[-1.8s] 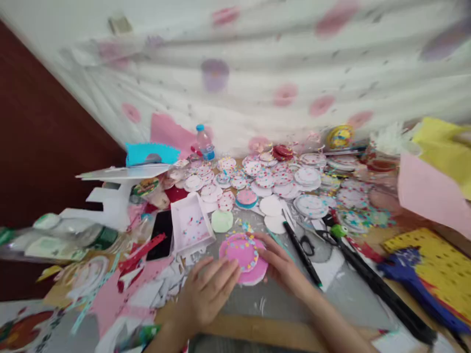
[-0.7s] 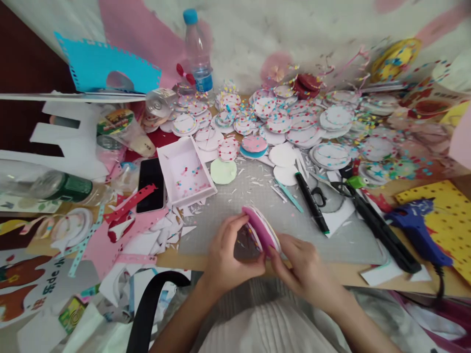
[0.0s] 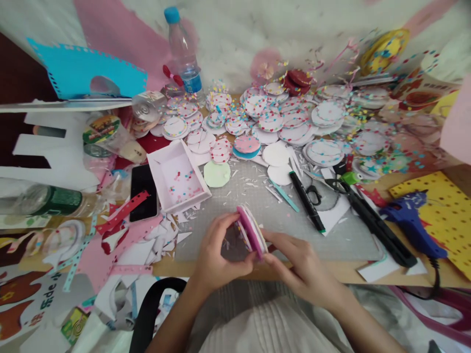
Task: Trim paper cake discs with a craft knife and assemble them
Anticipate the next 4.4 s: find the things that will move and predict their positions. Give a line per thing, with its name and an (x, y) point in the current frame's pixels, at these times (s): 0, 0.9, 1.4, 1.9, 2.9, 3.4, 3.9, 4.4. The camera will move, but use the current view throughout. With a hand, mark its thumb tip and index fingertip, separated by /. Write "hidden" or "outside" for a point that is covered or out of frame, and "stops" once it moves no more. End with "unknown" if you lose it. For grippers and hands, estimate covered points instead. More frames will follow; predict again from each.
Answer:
pink layered paper cake with confetti: (251, 231) (249, 216) stops
black craft knife: (378, 226) (378, 226) (378, 226) (378, 226) (378, 226) (378, 226) (378, 226) (372, 219)
left hand: (249, 251)/(242, 218) (226, 227)/(230, 228) (259, 243)/(264, 237) (241, 229)/(244, 227) (235, 232)/(238, 220) (241, 210)/(240, 214) (253, 236)/(238, 200) (243, 218)/(228, 192)
right hand: (268, 255)/(254, 236) (417, 218)/(411, 205) outside/(468, 220) (446, 240)/(435, 231) (335, 204)/(331, 205) (349, 212)/(351, 206) (401, 202)/(398, 195) (382, 207)/(381, 201)

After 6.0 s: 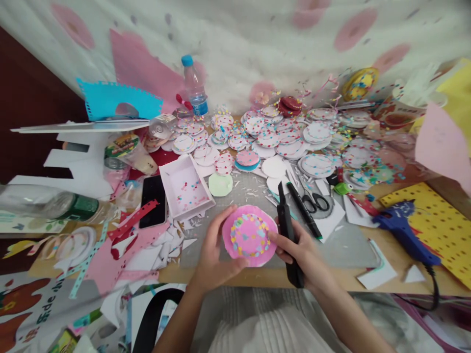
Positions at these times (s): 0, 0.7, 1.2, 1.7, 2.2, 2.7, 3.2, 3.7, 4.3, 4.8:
pink layered paper cake with confetti: (250, 235) (245, 234) (232, 227) (239, 235) (240, 235) (243, 235) (242, 237) (237, 234) (241, 230) (235, 237)
black craft knife: (289, 236) (281, 242) (312, 243) (316, 275) (308, 264) (302, 259) (291, 257) (291, 253) (288, 256) (276, 271)
left hand: (249, 257)/(232, 211) (240, 258)/(225, 206) (208, 212)/(231, 217) (218, 224)/(232, 218) (227, 224)/(237, 218) (223, 217)/(239, 217) (221, 217)/(241, 223) (215, 210)/(239, 220) (254, 245)/(231, 204) (255, 253)/(231, 220)
right hand: (267, 232)/(274, 226) (263, 229)/(271, 237) (307, 252)/(304, 229) (319, 288)/(293, 250) (317, 276)/(288, 243) (306, 267)/(280, 239) (297, 263)/(272, 238) (292, 258)/(270, 236) (290, 261)/(272, 235) (279, 281)/(263, 250)

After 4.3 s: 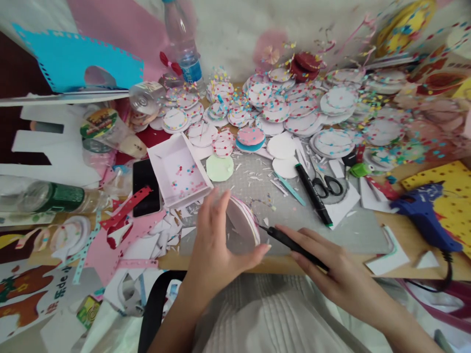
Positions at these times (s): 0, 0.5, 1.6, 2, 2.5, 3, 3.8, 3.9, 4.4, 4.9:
pink layered paper cake with confetti: (243, 222) (237, 228) (238, 225) (233, 230) (233, 231) (233, 230) (231, 228) (231, 228) (230, 229) (233, 232)
black craft knife: (294, 247) (281, 261) (283, 260) (283, 265) (284, 267) (281, 263) (280, 262) (282, 263) (284, 264) (286, 269)
left hand: (258, 237)/(231, 193) (258, 245)/(232, 210) (254, 237)/(232, 207) (251, 248)/(227, 209) (255, 256)/(229, 211) (253, 253)/(229, 210) (249, 250)/(227, 208) (249, 250)/(227, 209) (249, 251)/(227, 210) (254, 254)/(229, 212)
right hand: (297, 253)/(277, 226) (285, 273)/(268, 241) (286, 269)/(269, 235) (285, 277)/(267, 242) (284, 274)/(264, 241) (283, 273)/(263, 244) (280, 269)/(259, 241) (280, 269)/(259, 240) (289, 274)/(266, 240) (293, 278)/(267, 244)

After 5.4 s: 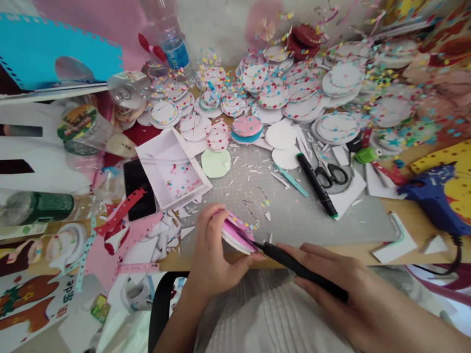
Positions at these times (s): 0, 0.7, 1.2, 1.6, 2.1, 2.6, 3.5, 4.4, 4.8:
pink layered paper cake with confetti: (238, 233) (236, 232) (239, 234) (230, 230) (229, 229) (230, 228) (238, 230) (262, 227) (257, 229)
black craft knife: (299, 269) (300, 269) (298, 273) (286, 258) (287, 260) (287, 256) (318, 262) (319, 219) (306, 211)
left hand: (261, 254)/(233, 214) (258, 252)/(230, 211) (261, 253)/(235, 214) (250, 249)/(226, 208) (246, 249)/(221, 208) (250, 248)/(224, 207) (219, 233)/(225, 218) (235, 235)/(255, 226) (275, 255)/(254, 214)
right hand: (303, 274)/(269, 246) (306, 279)/(270, 244) (305, 281)/(267, 245) (293, 267)/(263, 238) (289, 266)/(261, 238) (289, 263)/(263, 234) (316, 269)/(291, 238) (307, 231)/(308, 208) (293, 231)/(297, 206)

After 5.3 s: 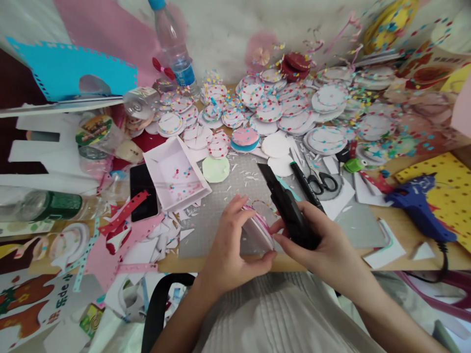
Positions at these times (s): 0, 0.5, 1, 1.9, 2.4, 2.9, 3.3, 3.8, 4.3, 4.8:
pink layered paper cake with confetti: (257, 228) (258, 228) (256, 228) (234, 230) (232, 225) (228, 204) (225, 212) (237, 215) (237, 217) (233, 216)
black craft knife: (288, 210) (285, 208) (281, 209) (298, 264) (276, 240) (278, 233) (275, 236) (277, 242) (277, 243) (277, 248)
left hand: (269, 251)/(258, 213) (270, 251)/(258, 213) (265, 254)/(256, 218) (237, 244)/(221, 209) (212, 218)/(221, 203) (222, 207)/(244, 221) (235, 231)/(211, 216) (259, 238)/(233, 199) (248, 229)/(231, 195) (241, 228)/(224, 193)
right hand: (274, 231)/(279, 218) (274, 232)/(278, 218) (272, 234)/(274, 219) (299, 271)/(283, 257) (269, 242)/(263, 243) (273, 236)/(266, 237) (271, 238)/(265, 239) (272, 244)/(264, 248) (277, 245)/(275, 257) (282, 257)/(275, 260)

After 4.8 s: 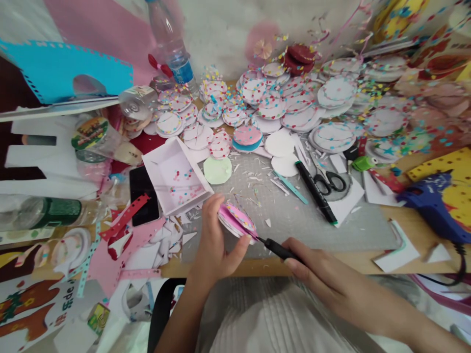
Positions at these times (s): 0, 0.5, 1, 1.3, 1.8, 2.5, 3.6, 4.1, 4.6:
left hand: (247, 233)/(228, 198) (256, 235)/(230, 197) (259, 243)/(233, 203) (254, 245)/(230, 206) (260, 243)/(238, 207) (253, 240)/(230, 205) (260, 240)/(238, 210) (253, 242)/(232, 208) (256, 243)/(238, 213)
right hand: (290, 264)/(282, 265) (279, 256)/(274, 258) (282, 263)/(272, 263) (278, 267)/(270, 264) (281, 262)/(275, 263) (281, 262)/(276, 270) (285, 261)/(273, 262) (278, 262)/(269, 261) (286, 268)/(275, 272)

